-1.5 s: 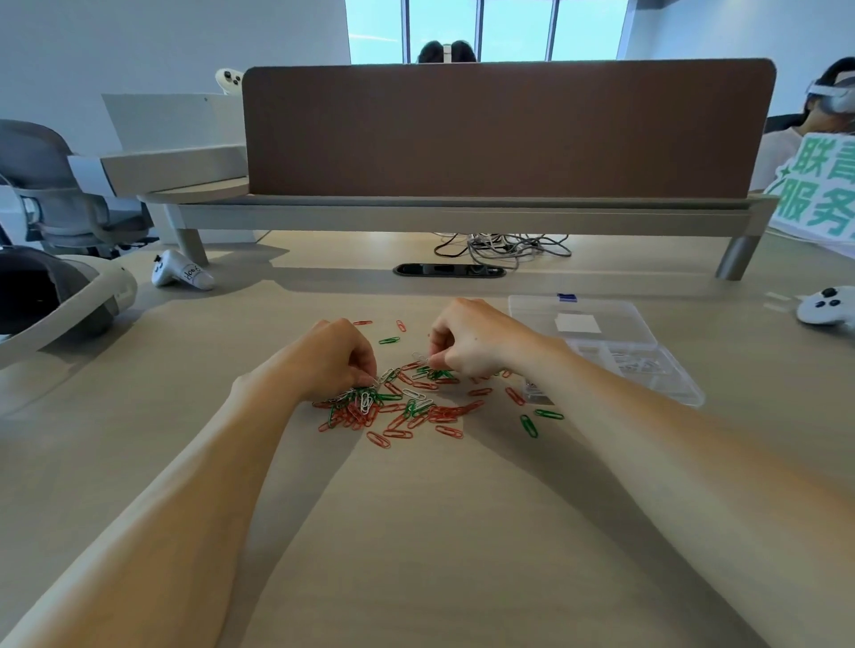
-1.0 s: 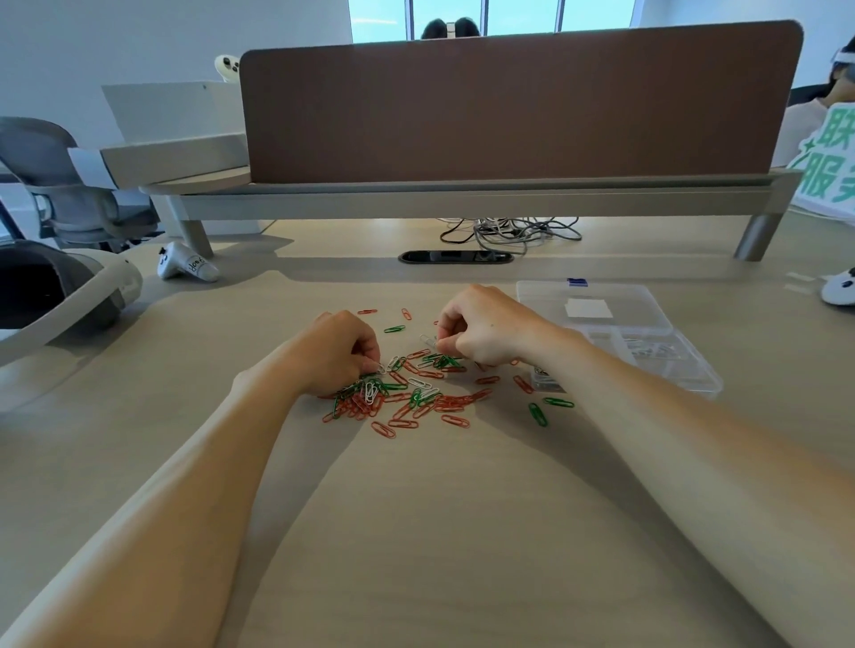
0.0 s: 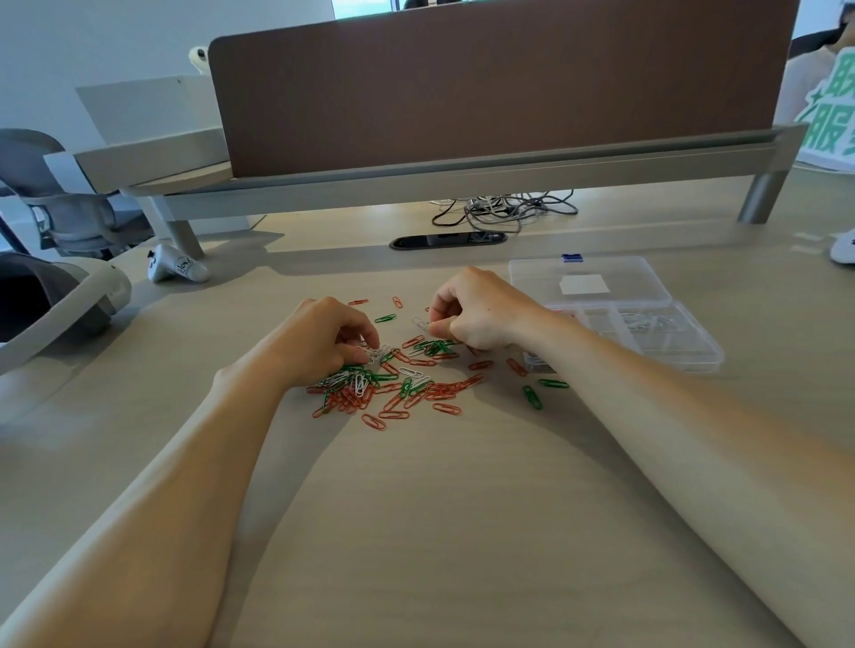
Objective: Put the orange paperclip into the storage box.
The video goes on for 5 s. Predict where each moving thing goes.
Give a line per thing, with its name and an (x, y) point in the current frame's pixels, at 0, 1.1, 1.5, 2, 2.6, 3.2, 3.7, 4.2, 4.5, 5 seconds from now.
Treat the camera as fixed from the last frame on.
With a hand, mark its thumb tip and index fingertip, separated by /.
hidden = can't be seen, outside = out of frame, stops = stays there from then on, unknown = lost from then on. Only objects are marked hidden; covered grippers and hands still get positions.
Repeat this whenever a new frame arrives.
white paperclip: (421, 325) (422, 321) (422, 321) (457, 309) (654, 294) hidden hidden hidden hidden hidden
white paperclip: (371, 354) hidden hidden (415, 330) (630, 287) hidden hidden hidden hidden hidden
left hand: (368, 356)/(376, 350) (385, 346)/(380, 352) (375, 351)/(374, 361) (403, 333)/(399, 340) (618, 289)/(616, 293) (631, 294)/(641, 292) (574, 292)/(577, 286) (374, 342)/(374, 338) (378, 379)/(363, 375) (362, 353)/(360, 350)
right hand: (424, 329)/(429, 334) (425, 327)/(429, 331) (428, 326)/(430, 331) (458, 313)/(463, 318) (665, 294)/(663, 301) (665, 298)/(656, 288) (604, 281)/(611, 290) (404, 363)/(411, 352) (395, 372)/(401, 370) (417, 373)/(412, 368)

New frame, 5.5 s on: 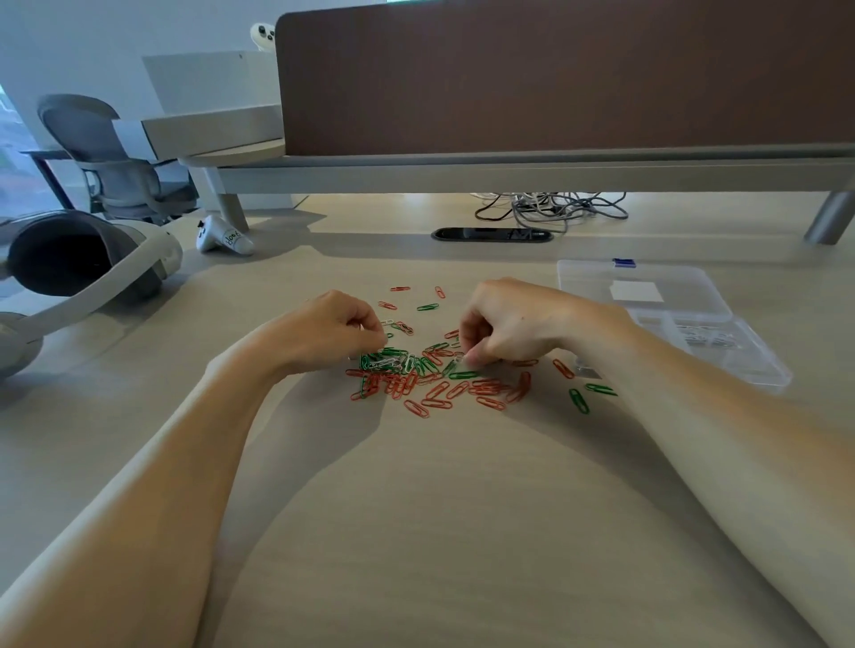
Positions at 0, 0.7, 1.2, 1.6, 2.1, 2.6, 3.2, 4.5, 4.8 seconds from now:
small bunch of white paperclips: (387, 335) (389, 332) (396, 333) (398, 330) (404, 332) (423, 329) (441, 327) (707, 313) hidden
small bunch of white paperclips: hidden (451, 347) (448, 351) (441, 365) (433, 375) (445, 352) (452, 365) (724, 316) hidden
left hand: (389, 338)/(386, 349) (388, 333)/(389, 347) (396, 357)/(403, 337) (399, 342)/(402, 339) (406, 342)/(405, 342) (423, 338)/(427, 337) (439, 336)/(442, 340) (710, 306)/(712, 307) (710, 291)/(724, 291)
right hand: (459, 362)/(468, 364) (449, 346)/(456, 350) (450, 349)/(455, 353) (445, 360)/(443, 361) (431, 375)/(440, 376) (447, 349)/(450, 351) (453, 363)/(456, 364) (732, 317)/(722, 305) (741, 284)/(727, 286)

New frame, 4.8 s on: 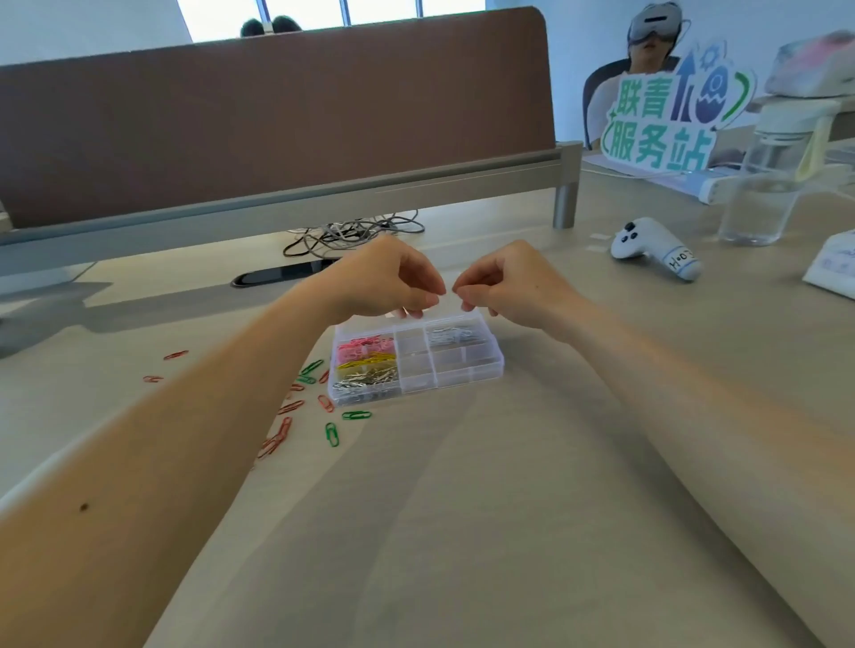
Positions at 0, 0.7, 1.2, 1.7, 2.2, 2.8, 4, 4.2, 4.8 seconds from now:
white paperclip: hidden hidden (212, 410) (178, 388) (172, 401) (144, 395) (165, 374) stops
white paperclip: hidden hidden hidden hidden hidden hidden (126, 409) (103, 402) (116, 424)
left hand: (434, 300)/(445, 297) (184, 404)/(188, 398) (164, 442)/(170, 433) (157, 463)/(164, 446) (148, 466)/(152, 449) (141, 396)/(138, 394) (126, 403)/(126, 414) (93, 401)/(94, 411) (111, 419)/(109, 424)
right hand: (459, 287)/(452, 291) (209, 401)/(208, 395) (209, 408)/(209, 408) (183, 384)/(174, 392) (175, 396)/(168, 404) (145, 403)/(137, 391) (163, 377)/(163, 374) (166, 376)/(163, 373) (171, 379)/(164, 377)

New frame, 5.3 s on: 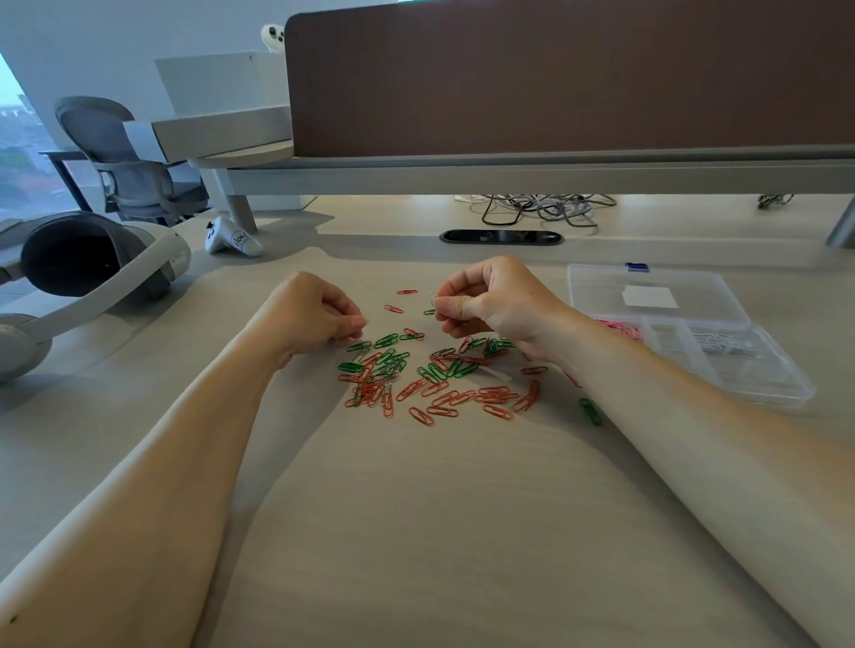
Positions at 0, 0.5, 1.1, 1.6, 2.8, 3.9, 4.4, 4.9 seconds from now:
white paperclip: (436, 303) (681, 280) (736, 324) hidden hidden hidden hidden hidden
white paperclip: (363, 327) (623, 291) (713, 319) hidden hidden hidden hidden hidden
left hand: (365, 322)/(361, 325) (614, 292)/(617, 285) (710, 315)/(712, 309) (553, 294)/(560, 289) (366, 336)/(373, 334) (362, 349)/(359, 350) (362, 338)/(363, 339) (359, 334)/(368, 333)
right hand: (436, 309)/(436, 307) (687, 293)/(686, 284) (748, 326)/(733, 314) (692, 313)/(672, 312) (396, 366)/(388, 359) (394, 350)/(390, 352) (387, 369)/(390, 363) (399, 374)/(396, 371)

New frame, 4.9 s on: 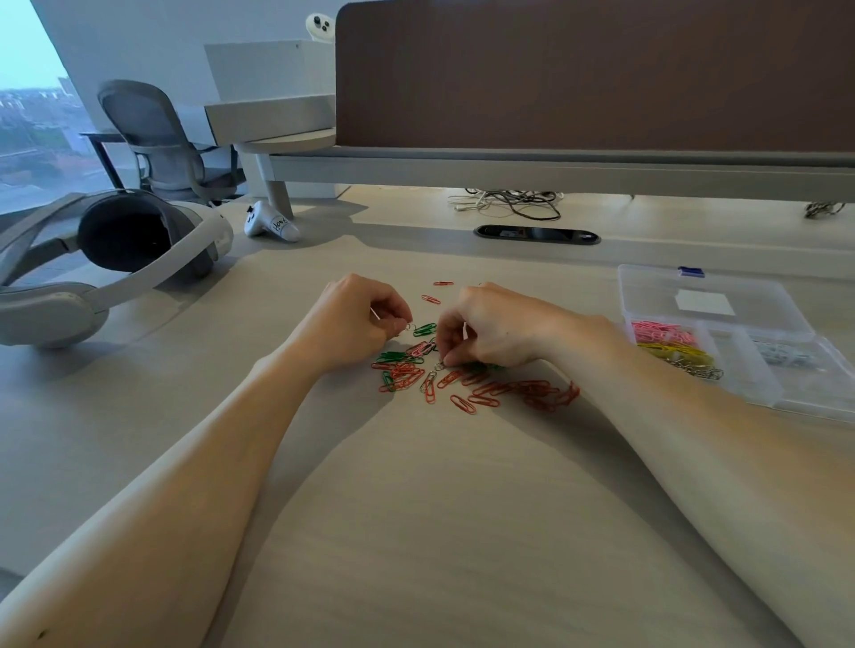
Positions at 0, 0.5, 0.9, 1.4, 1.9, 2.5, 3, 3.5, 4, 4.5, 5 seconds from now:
silver paperclip: (432, 377) (430, 379) (432, 353) (434, 321) (563, 298) (686, 366) hidden hidden hidden hidden hidden
orange paperclip: hidden hidden hidden hidden hidden hidden hidden hidden (572, 325) (575, 352) (567, 375)
left hand: (401, 321)/(411, 320) (398, 319)/(408, 321) (401, 323)/(408, 317) (422, 327)/(429, 313) (548, 306)/(555, 285) (582, 309)/(588, 308) (469, 323)/(465, 323) (536, 324)/(531, 320) (519, 326)/(515, 322) (502, 329)/(500, 331) (511, 321)/(516, 318)
right hand: (440, 362)/(438, 359) (432, 374)/(422, 372) (432, 362)/(434, 361) (437, 323)/(431, 314) (570, 305)/(566, 310) (692, 361)/(685, 357) (595, 333)/(590, 331) (557, 336)/(564, 338) (571, 315)/(559, 320) (568, 347)/(566, 348) (568, 372)/(574, 369)

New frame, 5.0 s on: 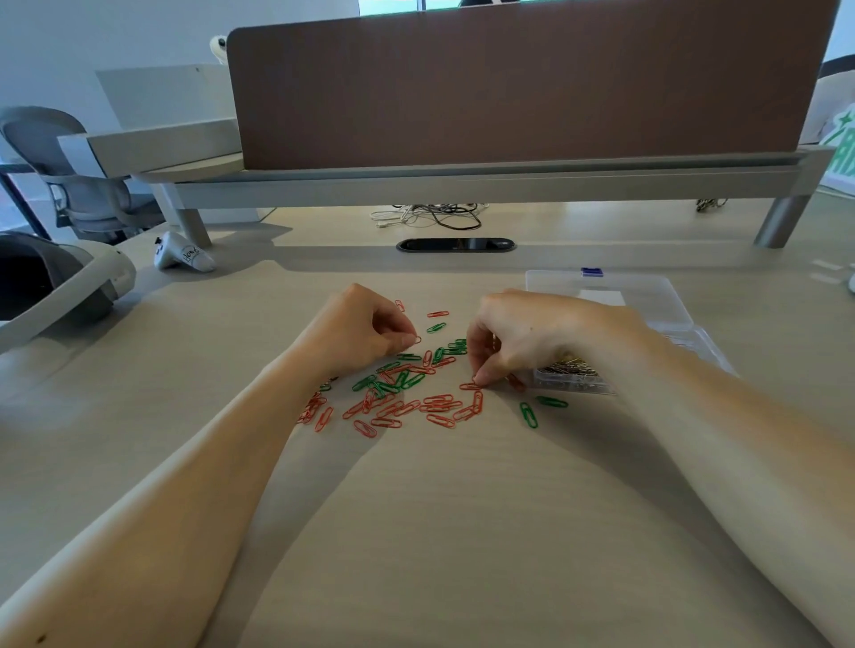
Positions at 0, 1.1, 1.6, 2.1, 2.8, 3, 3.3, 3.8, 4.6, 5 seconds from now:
orange paperclip: hidden hidden (390, 365) (384, 354) (379, 370) (382, 350) (386, 341) hidden hidden hidden
left hand: (415, 338)/(421, 334) (421, 381)/(407, 361) (390, 359)/(389, 354) (376, 350)/(374, 349) (375, 367)/(376, 365) (380, 352)/(381, 347) (382, 349)/(389, 335) (381, 375)/(391, 368) (402, 379)/(402, 368) (379, 368)/(362, 355)
right hand: (471, 384)/(476, 380) (433, 368)/(427, 365) (428, 374)/(420, 379) (431, 362)/(427, 366) (427, 362)/(424, 364) (419, 359)/(421, 358) (415, 360)/(417, 361) (427, 349)/(427, 351) (429, 352)/(415, 355) (422, 363)/(391, 364)

